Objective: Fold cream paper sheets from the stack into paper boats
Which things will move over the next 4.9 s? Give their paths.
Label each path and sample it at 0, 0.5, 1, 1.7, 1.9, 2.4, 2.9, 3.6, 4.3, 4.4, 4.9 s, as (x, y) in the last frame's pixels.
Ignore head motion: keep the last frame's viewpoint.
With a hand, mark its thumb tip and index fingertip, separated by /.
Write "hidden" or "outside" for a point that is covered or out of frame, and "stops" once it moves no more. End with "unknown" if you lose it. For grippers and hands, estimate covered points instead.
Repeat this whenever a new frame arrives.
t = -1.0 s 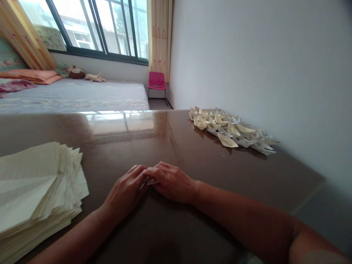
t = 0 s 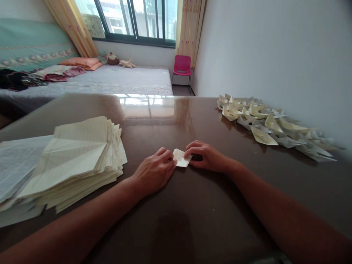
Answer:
left hand: (176, 166)/(176, 167) (176, 156)/(170, 160) (176, 155)/(169, 160) (170, 168)/(178, 162) (167, 168)/(174, 162) (166, 169)/(171, 163) (172, 170)/(176, 164) (176, 160)/(179, 151) (178, 157)/(183, 151) (178, 158)/(183, 150) (185, 164)/(185, 143)
right hand: (191, 162)/(186, 161) (185, 153)/(187, 156) (182, 152)/(189, 155) (191, 158)/(186, 158) (195, 162)/(187, 157) (195, 166)/(188, 161) (184, 162)/(180, 152) (183, 161)/(179, 151) (182, 161)/(177, 154) (183, 162)/(177, 154) (185, 160)/(180, 152)

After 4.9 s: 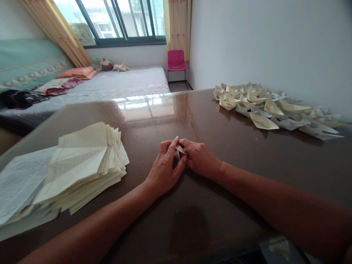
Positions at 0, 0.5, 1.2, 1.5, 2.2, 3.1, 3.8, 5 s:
left hand: (183, 158)/(181, 138) (176, 156)/(181, 141) (176, 157)/(179, 155) (179, 158)/(182, 159) (180, 166)/(186, 159) (180, 172)/(186, 163) (180, 172)/(187, 166) (174, 159)/(177, 155)
right hand: (183, 155)/(177, 147) (182, 155)/(176, 148) (187, 154)/(185, 152) (191, 155)/(189, 156) (186, 159)/(187, 157) (190, 155)/(180, 152) (186, 155)/(185, 150) (181, 157)/(181, 154)

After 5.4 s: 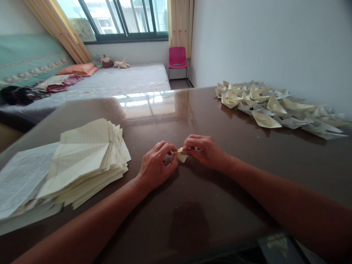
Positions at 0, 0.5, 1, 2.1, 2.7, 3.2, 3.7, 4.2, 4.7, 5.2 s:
cream paper boat: (181, 155) (179, 139) (180, 144) (190, 163) (188, 160) (186, 152) (184, 151) (177, 143) stops
left hand: (175, 155)/(177, 153) (166, 142)/(164, 144) (169, 153)/(175, 141) (178, 163)/(179, 165) (182, 163)/(181, 167) (180, 157)/(175, 161) (180, 156)/(176, 158) (175, 147)/(168, 151) (180, 151)/(171, 154) (175, 150)/(169, 151)
right hand: (185, 152)/(185, 154) (191, 136)/(193, 136) (188, 142)/(189, 142) (190, 160)/(188, 157) (188, 156)/(188, 156) (188, 161)/(184, 150) (188, 156)/(188, 153) (190, 151)/(185, 133) (185, 143)/(186, 141) (185, 143)/(184, 145)

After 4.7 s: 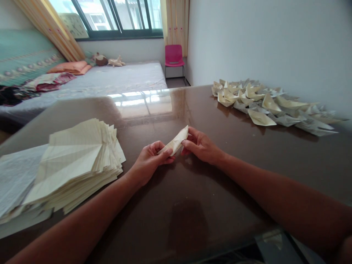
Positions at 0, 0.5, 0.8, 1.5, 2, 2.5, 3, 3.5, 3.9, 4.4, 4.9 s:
cream paper boat: (176, 142) (175, 143) (174, 143) (181, 149) (181, 153) (182, 145) (210, 111) (253, 70) (223, 77) (224, 84) hidden
left hand: (175, 151)/(166, 154) (170, 150)/(165, 151) (173, 151)/(168, 146) (171, 157)/(173, 154) (173, 158)/(178, 159) (176, 153)/(179, 141) (171, 156)/(175, 150) (171, 151)/(175, 150) stops
right hand: (181, 143)/(182, 141) (181, 143)/(180, 145) (181, 144)/(182, 145) (185, 154)/(182, 146) (186, 152)/(185, 152) (183, 146)/(182, 144) (213, 114)/(213, 112) (255, 76)/(256, 76) (226, 80)/(228, 78) (226, 92)/(229, 89) (207, 98)/(209, 98)

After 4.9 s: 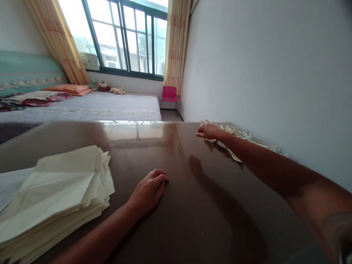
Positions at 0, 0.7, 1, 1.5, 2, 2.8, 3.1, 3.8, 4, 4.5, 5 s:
cream lined paper sheet: (54, 185) (54, 185) (68, 174) (68, 174) (68, 174) (69, 170) (70, 171) (71, 173) (71, 177) (73, 177) (74, 178)
left hand: (163, 183)/(169, 182) (96, 199)/(105, 172) (53, 233)/(77, 191) (44, 228)/(69, 199) (51, 211)/(63, 197) (77, 206)/(85, 188) (72, 197)/(79, 191) (63, 205)/(74, 198) (81, 207)/(96, 189) (97, 210)/(107, 192) (99, 210)/(108, 192)
right hand: (196, 135)/(198, 136) (170, 176)/(166, 165) (171, 176)/(166, 166) unknown

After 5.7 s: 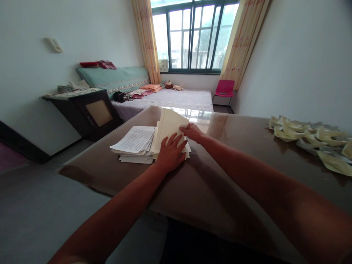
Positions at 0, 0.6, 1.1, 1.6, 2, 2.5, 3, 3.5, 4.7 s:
cream lined paper sheet: (171, 130) (227, 150) (230, 152) (228, 147) (228, 146) (226, 143) stops
left hand: (186, 154)/(188, 141) (185, 146)/(189, 140) (225, 150)/(225, 144) (220, 143)/(220, 143) (211, 152)/(220, 146) (218, 145)/(214, 141) (216, 147)/(216, 143) (225, 155)/(230, 152) (224, 155)/(224, 150)
right hand: (179, 129)/(182, 132) (232, 143)/(234, 150) (241, 145)/(235, 148) (244, 154)/(237, 139) (243, 154)/(236, 154) (238, 146)/(238, 148) (236, 147)/(233, 147) (236, 146)/(233, 147) (234, 162)/(231, 147)

